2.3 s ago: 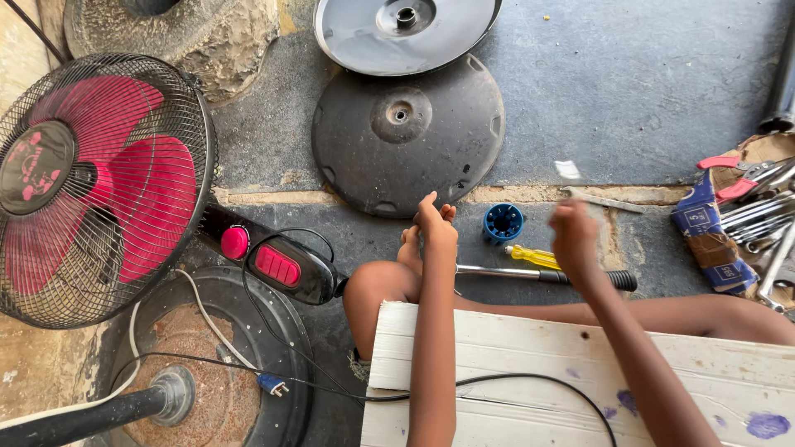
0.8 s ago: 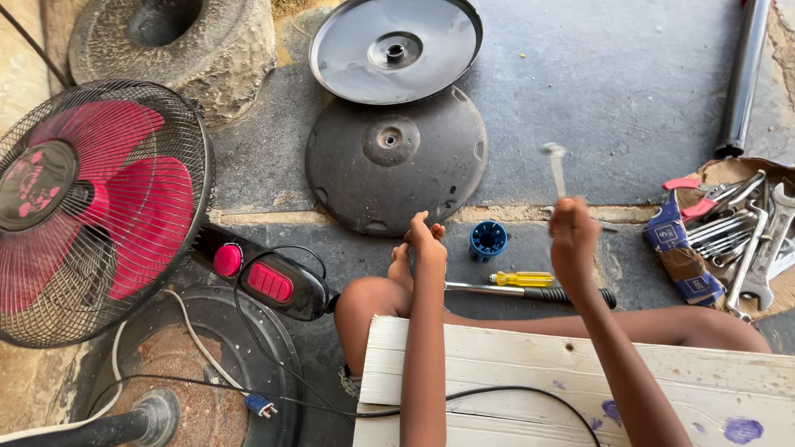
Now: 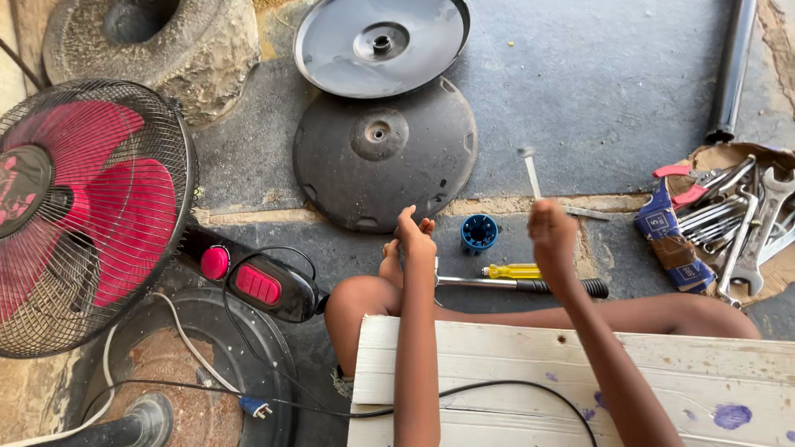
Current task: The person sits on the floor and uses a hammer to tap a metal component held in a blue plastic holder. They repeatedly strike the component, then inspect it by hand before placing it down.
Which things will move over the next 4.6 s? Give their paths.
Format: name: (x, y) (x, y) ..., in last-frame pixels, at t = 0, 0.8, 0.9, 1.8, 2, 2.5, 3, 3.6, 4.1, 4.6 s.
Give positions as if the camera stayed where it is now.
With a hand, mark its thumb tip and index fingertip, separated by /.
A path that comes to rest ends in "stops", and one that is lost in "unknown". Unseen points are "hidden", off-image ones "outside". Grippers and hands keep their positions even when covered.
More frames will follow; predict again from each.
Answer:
small silver socket wrench: (534, 181) (541, 177) (556, 178) (545, 192) (523, 189) (552, 180) (542, 193) (534, 187) (566, 174) (530, 201)
left hand: (412, 207)/(408, 222) (403, 228)/(414, 222) (403, 229)/(416, 221) (414, 210)/(414, 221) (415, 209)/(414, 219) (414, 211)/(414, 222) (414, 214)/(416, 226) (412, 219)/(415, 229) (408, 226)/(421, 220) (416, 213)/(421, 220)
right hand: (540, 208)/(532, 230) (545, 210)/(537, 229) (552, 210)/(544, 229) (553, 214)/(545, 228) (535, 210)/(529, 231) (551, 214)/(542, 235) (546, 220)/(540, 235) (543, 216)/(537, 231) (563, 211)/(551, 229) (539, 216)/(532, 233)

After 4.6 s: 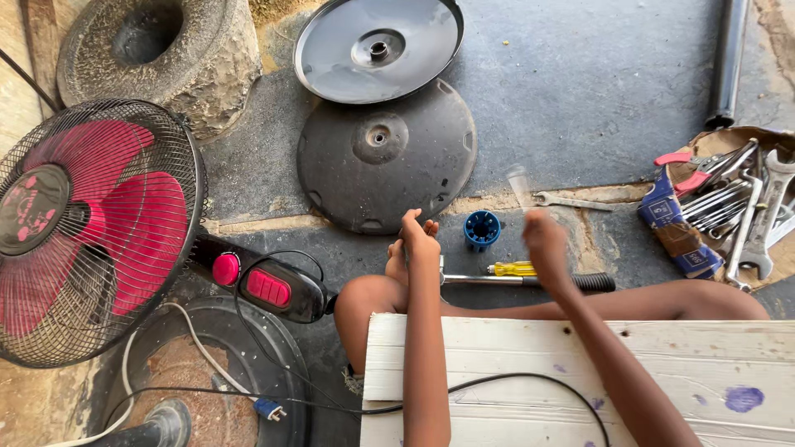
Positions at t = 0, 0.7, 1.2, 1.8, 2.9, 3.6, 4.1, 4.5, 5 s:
small silver socket wrench: (524, 199) (547, 174) (512, 214) (552, 171) (525, 186) (523, 205) (517, 212) (514, 191) (521, 211)
left hand: (414, 216)/(419, 223) (400, 236)/(416, 224) (411, 221)/(413, 227) (404, 239)/(421, 230) (409, 229)/(417, 227) (402, 235)/(417, 228) (402, 239)/(415, 233) (402, 234)/(415, 229) (414, 215)/(412, 226)
right hand: (534, 214)/(528, 230) (545, 198)/(537, 219) (530, 208)/(529, 230) (555, 206)/(546, 222) (534, 214)/(529, 233) (535, 216)/(532, 232) (523, 229)/(524, 245) (527, 218)/(532, 232) (521, 223)/(527, 241)

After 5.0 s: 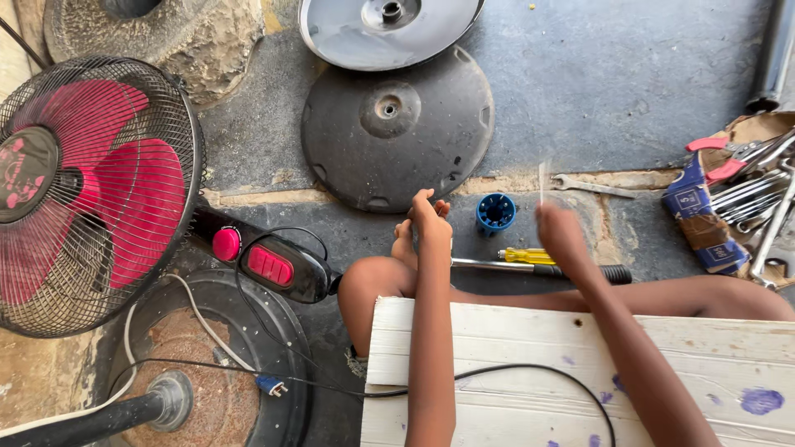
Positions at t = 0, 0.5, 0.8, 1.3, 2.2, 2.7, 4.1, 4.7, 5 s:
small silver socket wrench: (543, 189) (537, 195) (535, 203) (544, 181) (563, 152) (621, 162) (562, 155) (536, 192) (532, 194)
left hand: (430, 188)/(426, 199) (431, 192)/(434, 201) (423, 201)/(425, 213) (423, 198)/(426, 208) (424, 209)/(440, 199) (423, 196)/(434, 193) (435, 185)/(429, 194) stops
right hand: (542, 201)/(547, 221) (543, 208)/(546, 229) (545, 218)/(543, 226) (555, 203)/(553, 206) (567, 198)/(561, 196) (584, 195)/(575, 202) (560, 188)/(554, 211) (558, 191)/(558, 213) (556, 193)/(549, 211)

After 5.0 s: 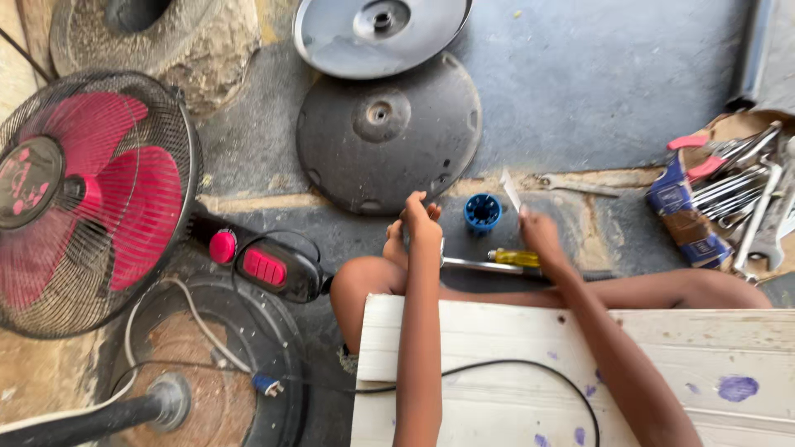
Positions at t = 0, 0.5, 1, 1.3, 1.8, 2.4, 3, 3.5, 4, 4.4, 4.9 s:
small silver socket wrench: (514, 197) (529, 180) (570, 168) (552, 167) (534, 195) (531, 192) (550, 179) (542, 166) (528, 194) (536, 178) (540, 182)
right hand: (537, 196)/(531, 214) (547, 188)/(546, 208) (555, 181)/(550, 198) (554, 187)/(551, 203) (556, 196)/(554, 211) (555, 195)/(553, 210) (561, 193)/(557, 207) (558, 181)/(555, 199) (554, 197)/(554, 210) (557, 185)/(553, 198) (564, 184)/(565, 199)

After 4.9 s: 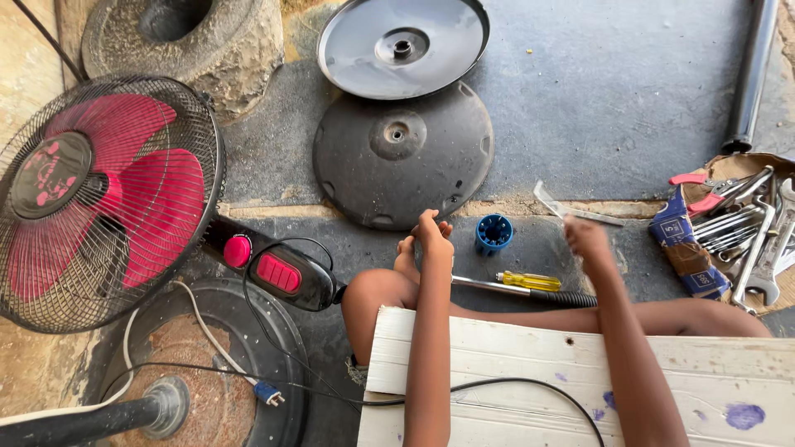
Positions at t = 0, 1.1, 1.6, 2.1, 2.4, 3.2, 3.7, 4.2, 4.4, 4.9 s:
small silver socket wrench: (551, 206) (556, 197) (541, 217) (574, 186) (570, 175) (531, 222) (567, 183) (539, 214) (564, 191) (538, 209)
left hand: (432, 212)/(426, 220) (429, 213)/(428, 224) (431, 212)/(429, 219) (429, 212)/(429, 220) (430, 212)/(430, 218) (423, 226)/(423, 232) (424, 231)/(436, 226) (424, 224)/(430, 226) stops
right hand: (575, 210)/(575, 225) (570, 208)/(565, 224) (564, 217)/(563, 231) (570, 209)/(566, 225) (573, 204)/(567, 222) (560, 217)/(557, 230) (571, 208)/(567, 227) (562, 216)/(562, 235) (559, 215)/(554, 231) (554, 215)/(553, 229)

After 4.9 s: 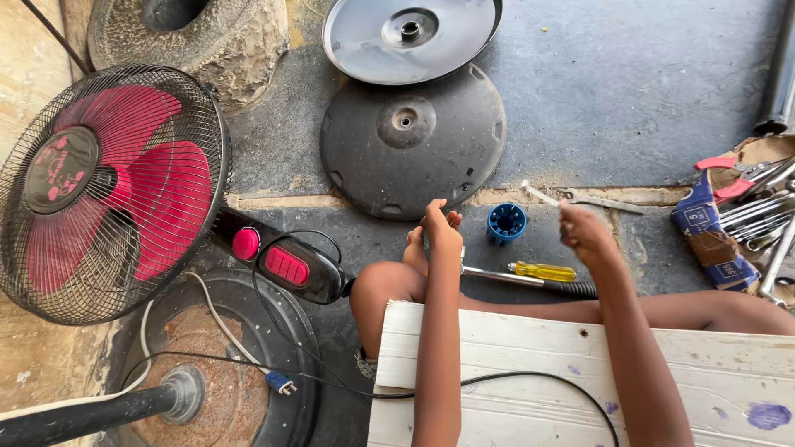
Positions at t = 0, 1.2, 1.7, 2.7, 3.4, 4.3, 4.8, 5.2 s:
small silver socket wrench: (547, 199) (539, 179) (531, 190) (518, 197) (508, 219) (514, 210) (526, 215) (543, 214)
blue ribbed plastic holder: (504, 223) (473, 188) (460, 199) (425, 195) (428, 194) (437, 194) stops
left hand: (430, 210)/(439, 209) (484, 209)/(462, 186) (472, 210)/(446, 192) (440, 195)/(409, 192) (442, 193)/(420, 196) (452, 195)/(430, 196) (458, 198)/(433, 197) (460, 200)/(433, 199)
right hand: (563, 205)/(562, 219) (543, 203)/(539, 222) (545, 198)/(545, 216) (534, 208)/(530, 220) (524, 231)/(522, 241) (525, 228)/(531, 233) (542, 230)/(548, 242) (552, 229)/(556, 241)

